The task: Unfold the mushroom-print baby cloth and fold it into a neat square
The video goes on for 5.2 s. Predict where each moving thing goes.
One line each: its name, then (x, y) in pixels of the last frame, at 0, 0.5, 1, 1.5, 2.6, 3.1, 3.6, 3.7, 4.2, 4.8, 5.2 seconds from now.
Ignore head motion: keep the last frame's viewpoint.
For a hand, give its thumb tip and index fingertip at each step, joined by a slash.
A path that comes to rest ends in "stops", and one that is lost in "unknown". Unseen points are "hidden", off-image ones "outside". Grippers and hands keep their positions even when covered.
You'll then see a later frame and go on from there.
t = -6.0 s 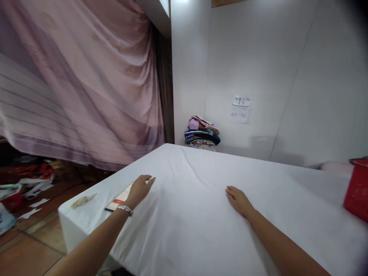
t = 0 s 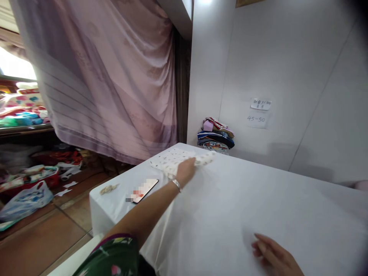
mushroom-print baby cloth: (193, 159) (242, 218) (241, 216) (240, 217) (238, 217) (236, 216) (235, 215) (236, 217) (236, 217) (238, 216) (275, 238)
left hand: (194, 168)/(196, 164) (229, 263)/(239, 242) (223, 258)/(235, 242) (223, 258)/(235, 242) (193, 261)/(197, 230) unknown
right hand: (263, 235)/(255, 228) (268, 232)/(263, 220) (265, 227)/(260, 216) (272, 228)/(262, 218) (270, 230)/(259, 221) unknown

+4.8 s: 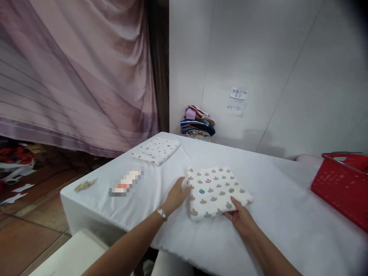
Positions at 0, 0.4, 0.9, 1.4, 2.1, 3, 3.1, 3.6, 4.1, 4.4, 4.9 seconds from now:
mushroom-print baby cloth: (216, 191) (241, 201) (245, 198) (244, 198) (245, 206) (236, 208) (237, 208) (239, 203) (238, 207) (246, 167) (234, 142)
left hand: (188, 186)/(184, 177) (207, 195)/(205, 199) (218, 195)/(217, 192) (208, 189)/(212, 192) (192, 188)/(194, 179) (204, 180)/(206, 171) (204, 179)/(205, 169) (199, 186)/(204, 185) (188, 198)/(192, 200) (205, 124)/(204, 124) (190, 141)/(196, 137)
right hand: (231, 197)/(229, 194) (266, 196)/(271, 194) (226, 217)/(223, 196) (224, 202)/(220, 195) (330, 250)/(324, 245) (246, 187)/(243, 183) (247, 187)/(246, 188) (272, 240)/(258, 226) (299, 242)/(297, 244) (307, 142)/(303, 145) (307, 170)/(298, 162)

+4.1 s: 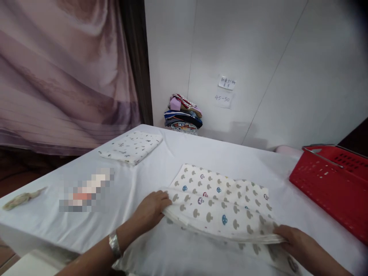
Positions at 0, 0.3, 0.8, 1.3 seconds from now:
mushroom-print baby cloth: (221, 209) (230, 167) (218, 138) (207, 175)
left hand: (166, 205)/(170, 207) (185, 117)/(185, 117) (165, 138)/(173, 133) (152, 197)/(163, 188)
right hand: (279, 239)/(276, 241) (294, 139)/(289, 141) (293, 169)/(284, 160) (262, 212)/(257, 206)

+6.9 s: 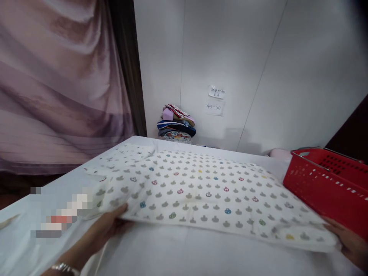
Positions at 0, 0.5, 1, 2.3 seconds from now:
mushroom-print baby cloth: (204, 192) (204, 201) (202, 201) (202, 197)
left hand: (130, 204)/(129, 199) (118, 219)/(111, 228) (133, 241)/(136, 227) (116, 210)/(121, 206)

